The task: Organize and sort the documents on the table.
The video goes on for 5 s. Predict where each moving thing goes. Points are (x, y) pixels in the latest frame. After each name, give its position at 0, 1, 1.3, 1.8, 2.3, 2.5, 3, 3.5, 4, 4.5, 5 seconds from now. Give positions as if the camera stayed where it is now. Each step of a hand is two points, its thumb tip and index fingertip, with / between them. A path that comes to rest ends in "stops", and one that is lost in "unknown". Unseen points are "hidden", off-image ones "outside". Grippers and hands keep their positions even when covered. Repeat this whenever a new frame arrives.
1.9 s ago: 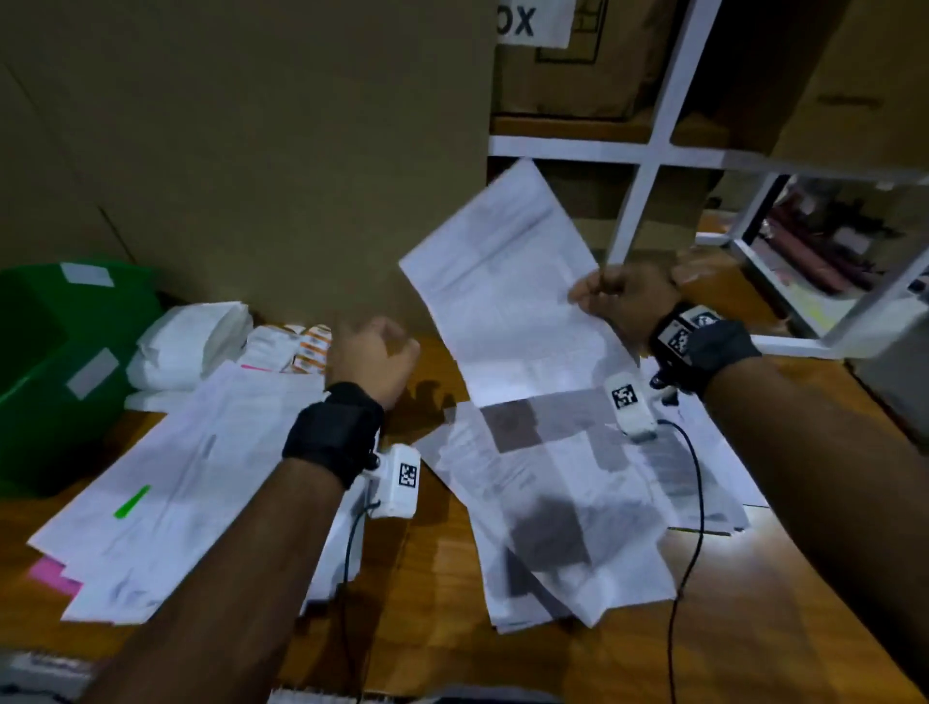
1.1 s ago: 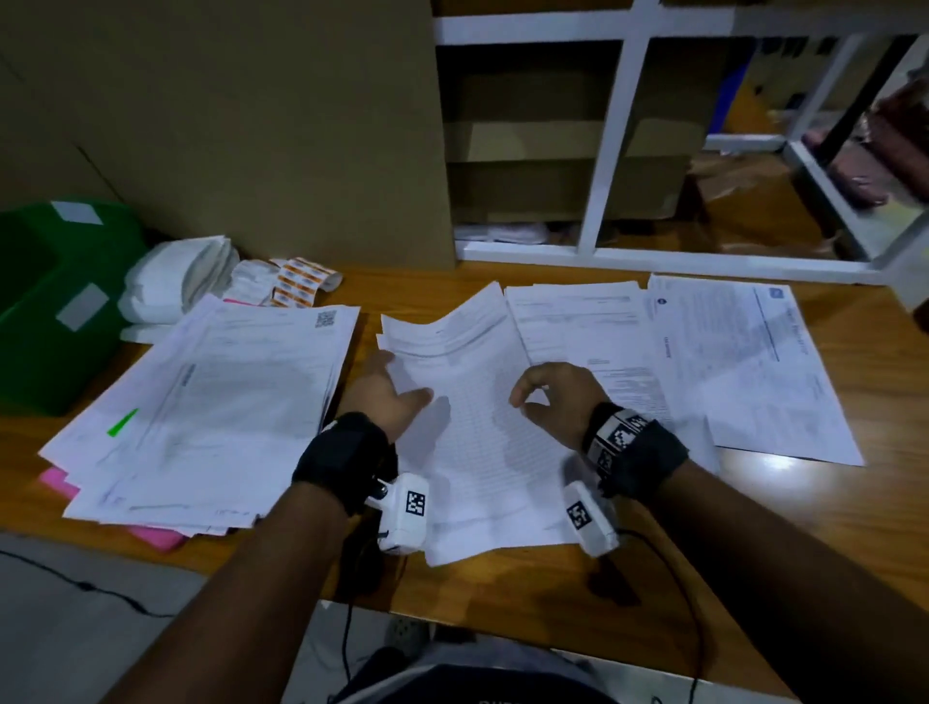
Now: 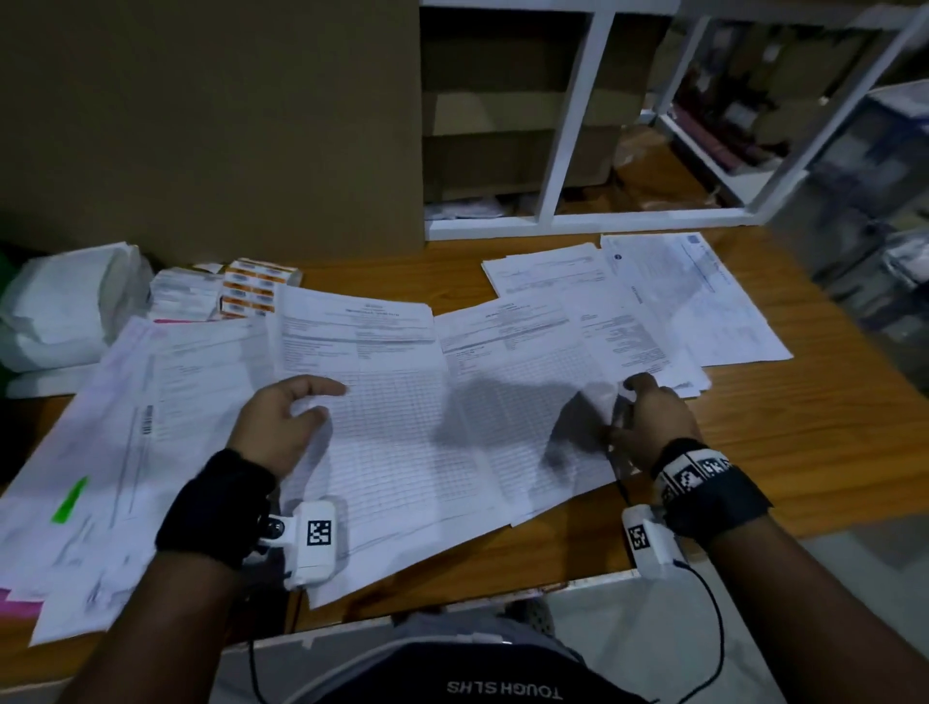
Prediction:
printed table sheets: (380, 435) (415, 444) (438, 462) (452, 460) (442, 457) (437, 457) (442, 468) (341, 440) (281, 453) (211, 512) hidden
single printed table sheet: (530, 399) (530, 399) (526, 391) (532, 385) (522, 384) (556, 314) (460, 455) (342, 435) (285, 451) (214, 507) hidden
white form with small QR code: hidden hidden hidden hidden (525, 313) (525, 313) (525, 313) (525, 313) (487, 388) (332, 426) (280, 459)
left hand: (321, 411)/(346, 396) (339, 432)/(361, 416) (356, 454)/(382, 437) (368, 445)/(394, 430) (366, 447)/(391, 430) (357, 453)/(387, 430) (349, 391)/(343, 390) (277, 426)/(289, 382) (175, 428)/(209, 409) (87, 415)/(96, 396) (257, 436)/(260, 417)
right hand: (611, 434)/(631, 388) (573, 368)/(609, 333) (558, 371)/(582, 351) (553, 355)/(551, 340) (558, 351)/(553, 354) (617, 272)/(610, 268) (520, 376)/(515, 366) (515, 379)/(535, 350) (535, 364)/(534, 298) (384, 390)/(376, 356) (343, 407)/(381, 372)

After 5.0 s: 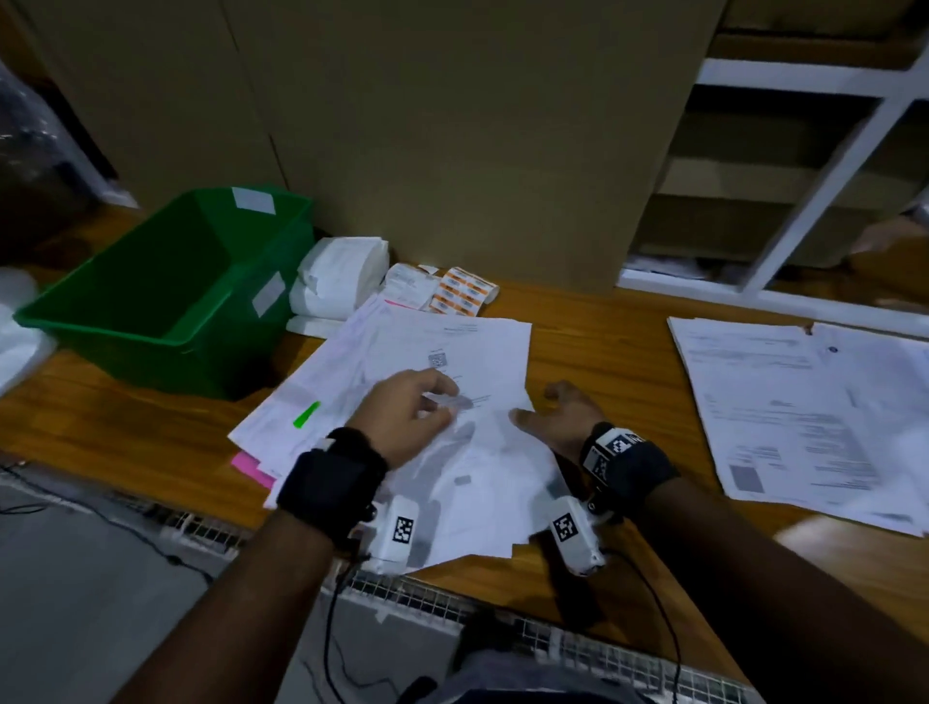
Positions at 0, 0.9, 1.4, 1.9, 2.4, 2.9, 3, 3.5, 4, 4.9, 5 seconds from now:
bundle of QR-coded invoices: (784, 414) (797, 412) (754, 403) (679, 424) (681, 435) (709, 456) (712, 456) (706, 461) (687, 465) (677, 477) (673, 477)
left hand: (449, 409)/(453, 395) (748, 430)/(720, 404) (695, 415)/(686, 392) (638, 295)/(623, 271) (601, 388)/(612, 376) (582, 383)/(602, 386) (581, 383)/(601, 384) (598, 402)/(565, 355) (595, 414)/(593, 378) (593, 402)/(578, 377) (608, 403)/(580, 380)
right hand: (511, 410)/(546, 390) (852, 465)/(861, 457) (816, 462)/(814, 452) (742, 346)/(722, 320) (788, 399)/(782, 402) (838, 453)/(832, 451) (846, 450)/(840, 449) (812, 438)/(800, 419) (785, 424)/(777, 412) (755, 454)/(724, 426) (765, 448)/(735, 421)

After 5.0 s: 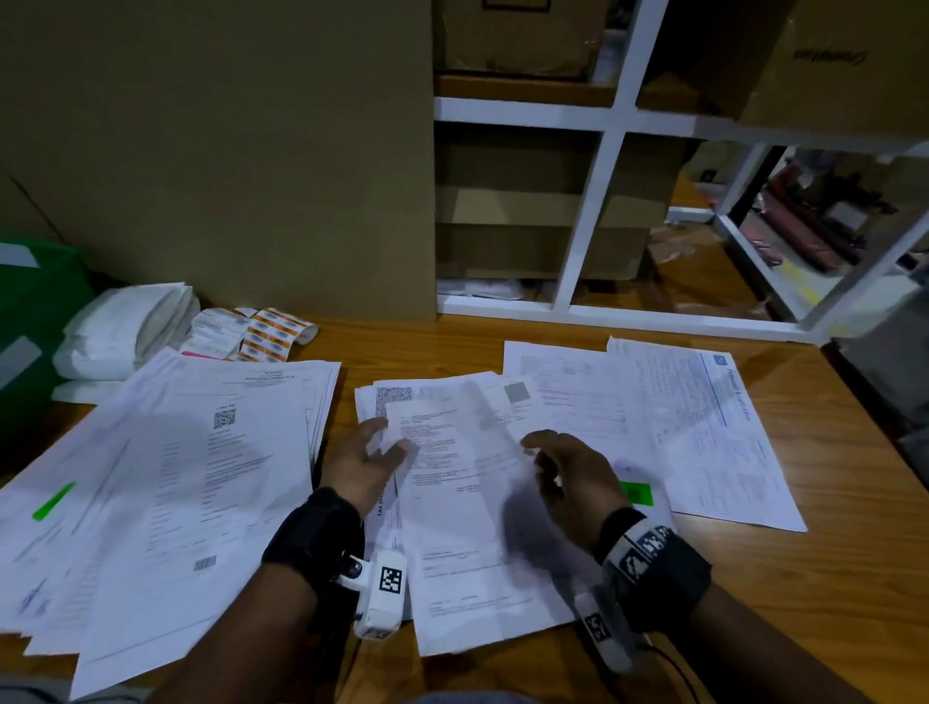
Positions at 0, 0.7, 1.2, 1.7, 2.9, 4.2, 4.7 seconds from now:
bundle of QR-coded invoices: (472, 511) (488, 516) (499, 521) (503, 537) (509, 529) (524, 506) (500, 518)
faintly printed white sheets: hidden hidden (396, 386) (396, 386) (449, 365) (388, 364) (402, 323)
left hand: (407, 442)/(388, 418) (377, 442)/(393, 421) (398, 440)/(407, 418) (418, 449)/(418, 438) (409, 418)/(418, 422) (339, 303)/(333, 285) (379, 267)/(414, 268)
right hand: (546, 471)/(520, 447) (573, 466)/(568, 461) (575, 473)/(574, 471) (559, 468)/(579, 417) (564, 449)/(569, 412) (575, 427)/(582, 409) (515, 405)/(521, 359)

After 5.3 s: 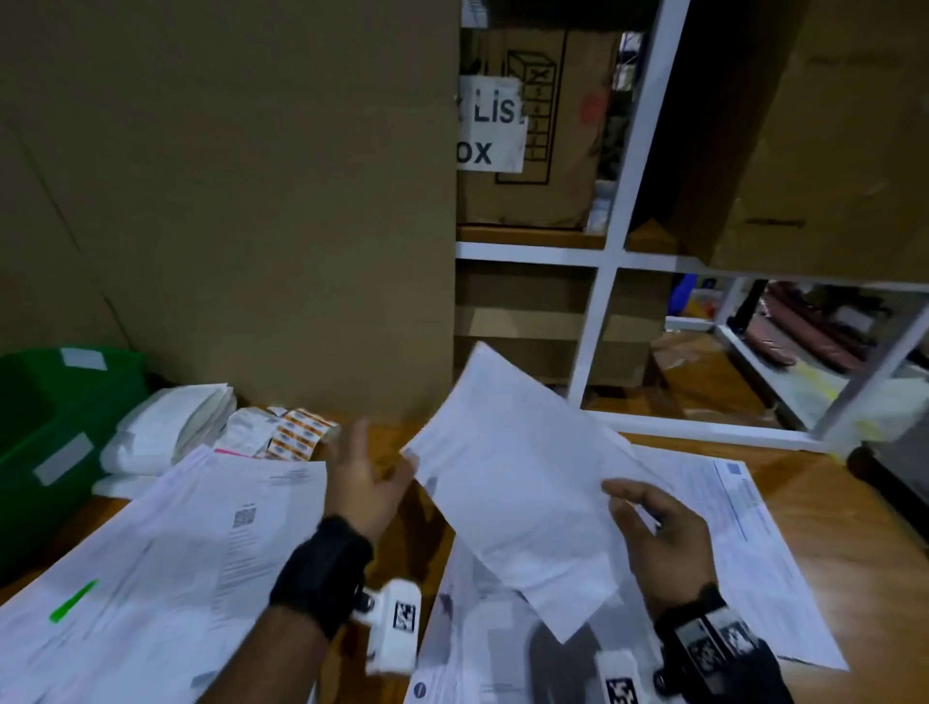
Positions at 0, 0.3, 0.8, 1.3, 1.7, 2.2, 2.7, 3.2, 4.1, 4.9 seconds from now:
bundle of QR-coded invoices: (501, 639) (501, 639) (501, 639) (554, 636) (532, 588) (502, 481) (297, 530) (228, 583) stops
faintly printed white sheets: (523, 486) (515, 527) (548, 624) (551, 614) (529, 581) (504, 479) (303, 529) (228, 583) stops
document with green sticker: (564, 499) (564, 499) (564, 499) (564, 499) (564, 499) (564, 499) (564, 499) (564, 499) (564, 499) (674, 569)
left hand: (420, 457)/(387, 422) (469, 524)/(457, 476) (476, 563)/(487, 524) (500, 553)/(459, 522) (481, 559)/(479, 541) (448, 536)/(441, 501) (218, 570)/(242, 532) (310, 554)/(315, 531) (547, 560)/(495, 529) (523, 572)/(493, 560)
right hand: (616, 499)/(603, 488) (597, 571)/(588, 570) (629, 630)/(608, 607) (614, 640)/(608, 618) (581, 628)/(578, 593) (539, 557)/(534, 563) (368, 533)/(350, 509) (423, 576)/(418, 561) (659, 590)/(668, 587) (597, 618)/(597, 597)

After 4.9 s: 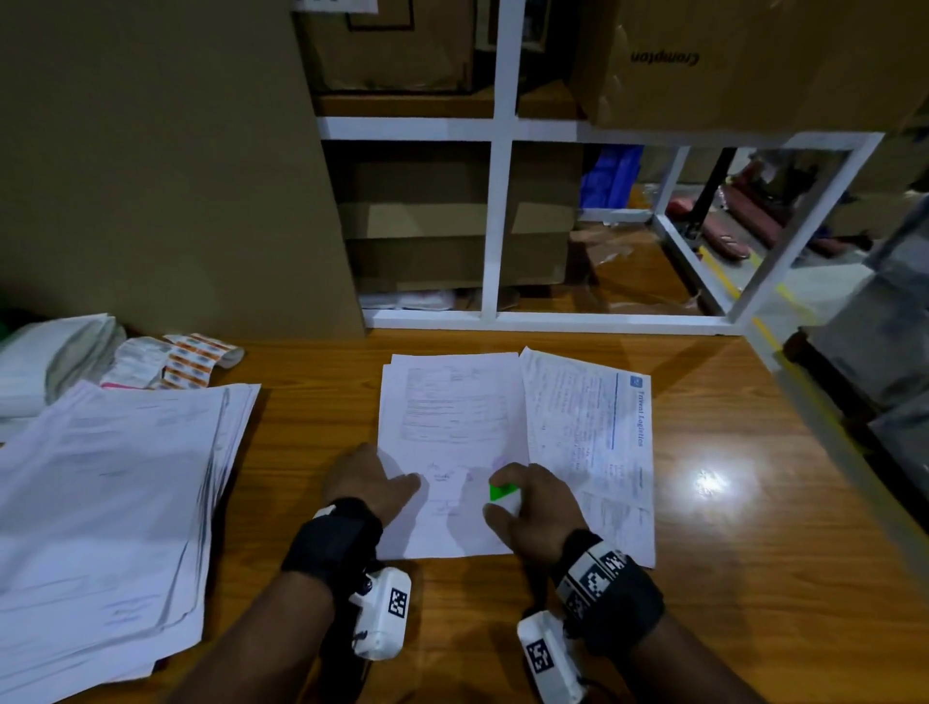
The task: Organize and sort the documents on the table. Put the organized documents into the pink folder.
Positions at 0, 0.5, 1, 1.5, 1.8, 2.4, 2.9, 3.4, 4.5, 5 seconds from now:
document with green sticker: (453, 453) (458, 452) (347, 460) (73, 521) outside outside outside (27, 538) (91, 534) outside
thick stack of white documents: (94, 530) (94, 530) (94, 530) (94, 530) (94, 530) (153, 536) (158, 539) (278, 523) (246, 528) (233, 523)
pink folder: outside outside outside outside outside outside outside outside (16, 441) outside
left hand: (423, 472)/(397, 464) (440, 470)/(404, 436) (317, 477)/(322, 463) (34, 538)/(46, 528) outside outside outside (92, 502)/(85, 530) (137, 487)/(119, 481) (108, 483)/(126, 476)
right hand: (488, 506)/(492, 487) (493, 507)/(502, 465) (458, 496)/(481, 436) (250, 507)/(293, 451) (153, 527)/(207, 476) (145, 522)/(181, 476) (171, 519)/(143, 478) (327, 513)/(297, 499) (254, 522)/(247, 503) (217, 510)/(208, 493)

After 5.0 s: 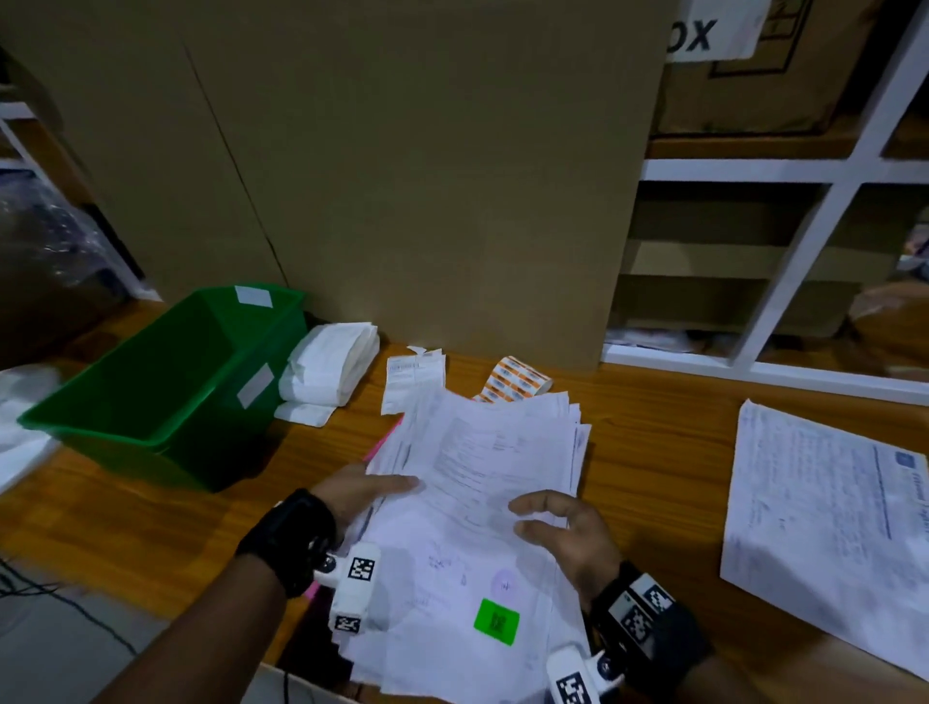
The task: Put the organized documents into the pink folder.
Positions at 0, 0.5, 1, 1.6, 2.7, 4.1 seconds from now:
document with green sticker: (479, 537) (594, 402) (666, 388) (678, 362) (678, 434) (731, 520)
thick stack of white documents: (472, 534) (595, 384) (671, 375) (684, 345) (670, 431) (678, 533)
left hand: (429, 483)/(419, 476) (500, 402)/(490, 370) (586, 401)/(574, 369) (597, 343)/(585, 322) (568, 353)/(581, 355) (563, 513)/(582, 490)
right hand: (515, 529)/(512, 511) (657, 418)/(647, 412) (747, 427)/(726, 419) (742, 368)/(739, 363) (744, 388)/(738, 376) (620, 547)/(616, 458)

